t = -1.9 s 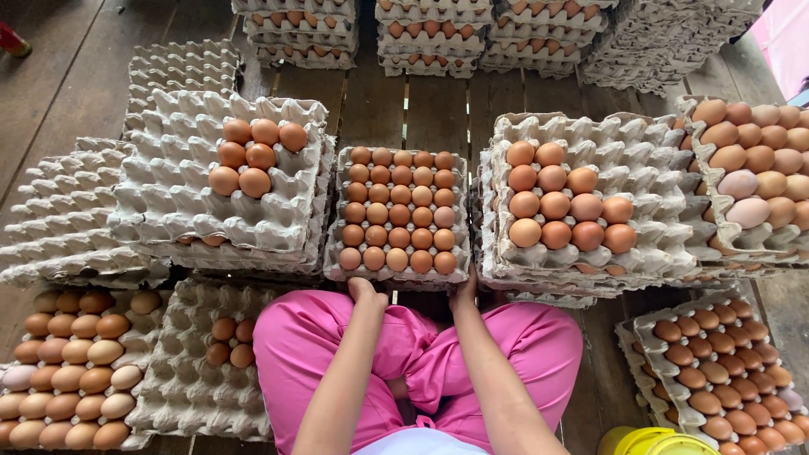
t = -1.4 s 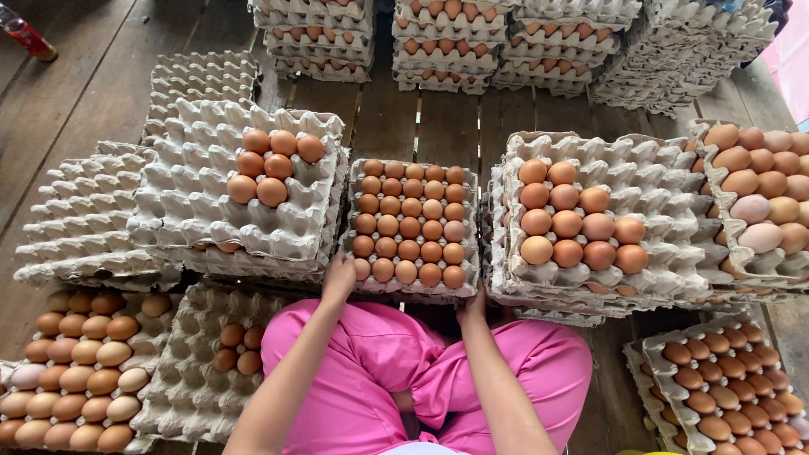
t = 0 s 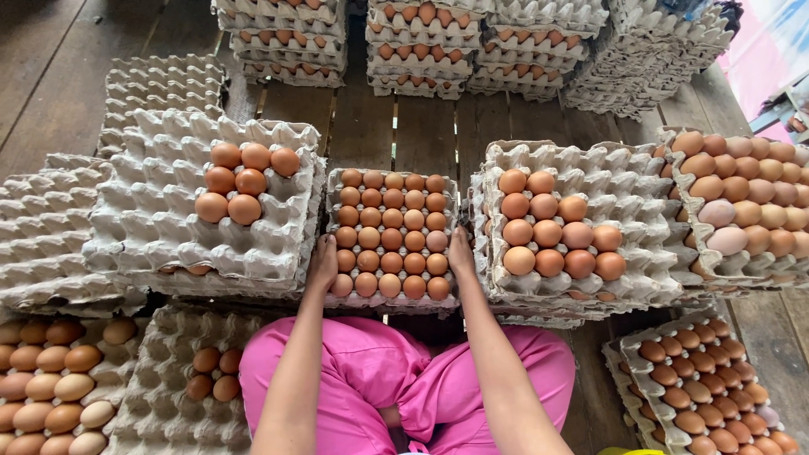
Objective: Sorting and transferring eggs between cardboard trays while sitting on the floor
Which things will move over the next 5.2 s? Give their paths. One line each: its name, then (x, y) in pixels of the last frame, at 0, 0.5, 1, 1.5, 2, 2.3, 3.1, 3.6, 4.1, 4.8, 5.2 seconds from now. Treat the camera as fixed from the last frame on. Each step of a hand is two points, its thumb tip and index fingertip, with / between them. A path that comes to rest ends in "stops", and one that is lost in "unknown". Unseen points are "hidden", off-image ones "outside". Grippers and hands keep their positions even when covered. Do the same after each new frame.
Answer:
cardboard egg tray with brown eggs: (392, 238) (389, 240) (396, 246) (397, 257) stops
light brown egg: (393, 219) (393, 219) (393, 219) (393, 219) (393, 219) (388, 236) (422, 246) (454, 239) (632, 200) (603, 212) (603, 212)
left hand: (333, 236)/(330, 236) (329, 243)/(323, 233) (334, 259)/(329, 249) (338, 266)/(333, 253) (337, 258)/(336, 253) (330, 255)/(332, 255) (332, 256)/(333, 258) (330, 256)/(330, 257) stops
right hand: (455, 227)/(458, 224) (453, 237)/(451, 235) (462, 239)/(459, 236) (457, 263)/(472, 259) (388, 249)/(399, 224) (388, 241)/(403, 220) (416, 241)/(424, 224) (459, 234)/(450, 215) (608, 208)/(638, 184) (620, 170)/(621, 160) (613, 180)/(608, 179)

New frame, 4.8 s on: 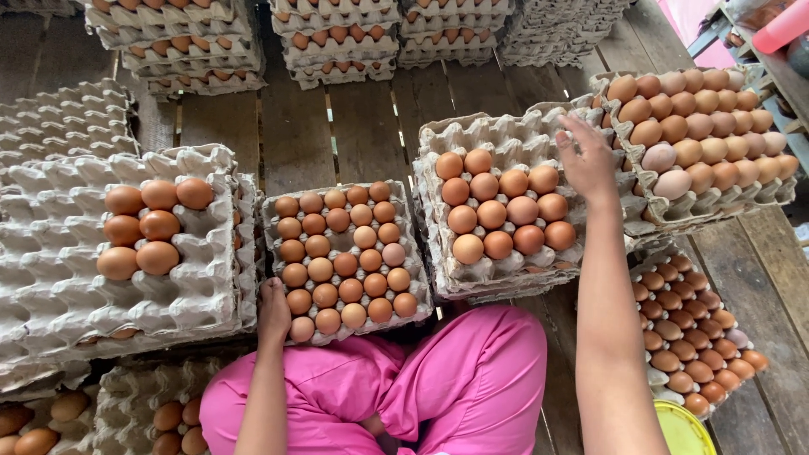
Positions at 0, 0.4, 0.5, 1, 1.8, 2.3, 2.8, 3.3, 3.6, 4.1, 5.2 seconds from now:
brown egg: (317, 246) (317, 246) (317, 246) (317, 246) (313, 240) (341, 246) (355, 253) (352, 252) (390, 237) (514, 151) (506, 162)
right hand: (554, 134)/(555, 123) (552, 144)/(548, 143) (553, 145)/(550, 145) (515, 151)/(516, 127) (301, 250)/(316, 231) (330, 244)/(332, 228) (358, 238)/(349, 235) (347, 255)/(352, 232) (382, 256)/(400, 214) (503, 168)/(517, 137) (353, 248)/(359, 228)

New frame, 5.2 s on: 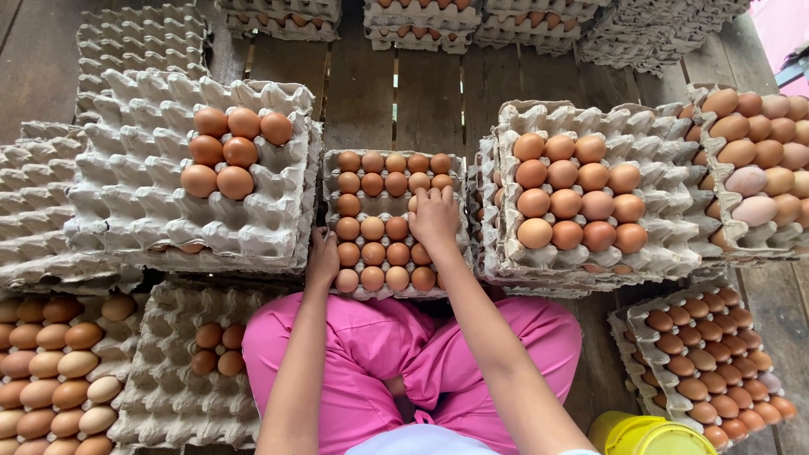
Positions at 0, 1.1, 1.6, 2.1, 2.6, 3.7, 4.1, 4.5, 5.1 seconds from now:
pale tan egg: (417, 203) (442, 223) (476, 213) (570, 169) (621, 144) (625, 153) stops
reddish brown egg: (397, 227) (397, 227) (397, 227) (397, 227) (397, 227) (397, 227) (395, 230) (409, 219) (427, 232)
right hand: (410, 215)/(419, 196) (443, 210)/(441, 204) (493, 209)/(481, 193) (562, 183)/(594, 151) (609, 156)/(630, 132) (439, 206)/(440, 183) (392, 245)/(394, 220) (401, 219)/(406, 200) (420, 219)/(425, 218)

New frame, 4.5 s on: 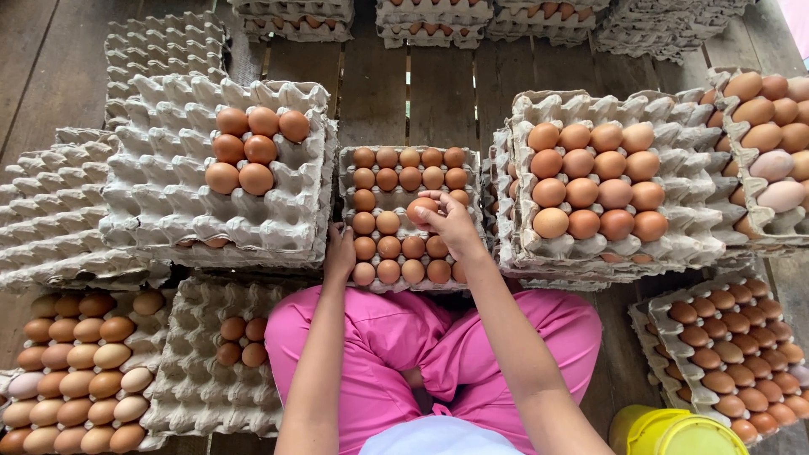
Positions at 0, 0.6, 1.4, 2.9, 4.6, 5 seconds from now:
reddish brown egg: (422, 211) (440, 222) (561, 223) (678, 236) stops
brown egg: (388, 246) (388, 246) (388, 246) (388, 246) (424, 242) (426, 243)
right hand: (414, 210)/(418, 193) (433, 210)/(437, 209) (544, 243)/(577, 207) (451, 236)/(455, 227) (425, 234)/(422, 224) (429, 236)/(426, 223)

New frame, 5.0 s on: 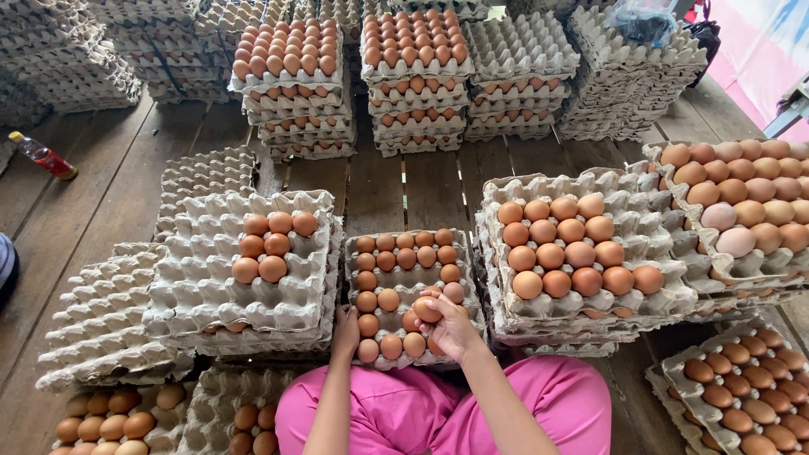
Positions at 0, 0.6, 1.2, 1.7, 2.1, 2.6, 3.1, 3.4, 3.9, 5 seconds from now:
brown egg: (427, 308) (427, 309) (428, 310) (424, 314) (421, 314) (414, 310) (414, 309) (424, 315) (636, 241) (635, 251)
right hand: (427, 300)/(424, 290) (416, 309)/(420, 294) (437, 291)/(421, 296) (430, 297)/(418, 294) (417, 306)/(417, 300) (412, 309)/(414, 297) (417, 300)/(411, 287) (430, 320)/(426, 296) (618, 252)/(644, 231) (519, 283)/(520, 273)

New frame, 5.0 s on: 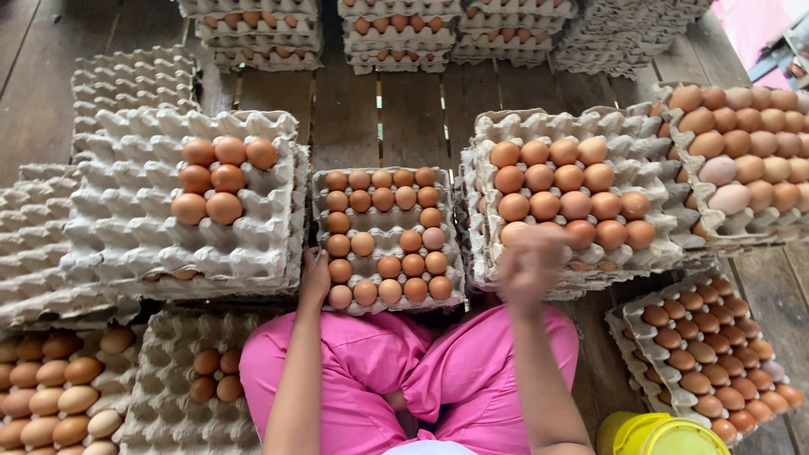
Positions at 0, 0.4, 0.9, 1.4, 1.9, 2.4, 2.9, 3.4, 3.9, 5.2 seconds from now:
light tan egg: (363, 244) (358, 246) (371, 237) (463, 219) (628, 165) (622, 175) stops
brown egg: (389, 267) (389, 267) (389, 267) (389, 267) (389, 267) (389, 267) (389, 267) (382, 266) (384, 263) (609, 211)
right hand: (511, 240)/(514, 230) (362, 260)/(355, 234) (359, 254)/(362, 226) (458, 211)/(459, 200) (616, 167)/(648, 153) (609, 186)/(634, 161) (604, 180)/(601, 160) (379, 272)/(378, 253) (377, 275)/(383, 245) (595, 218)/(639, 202)

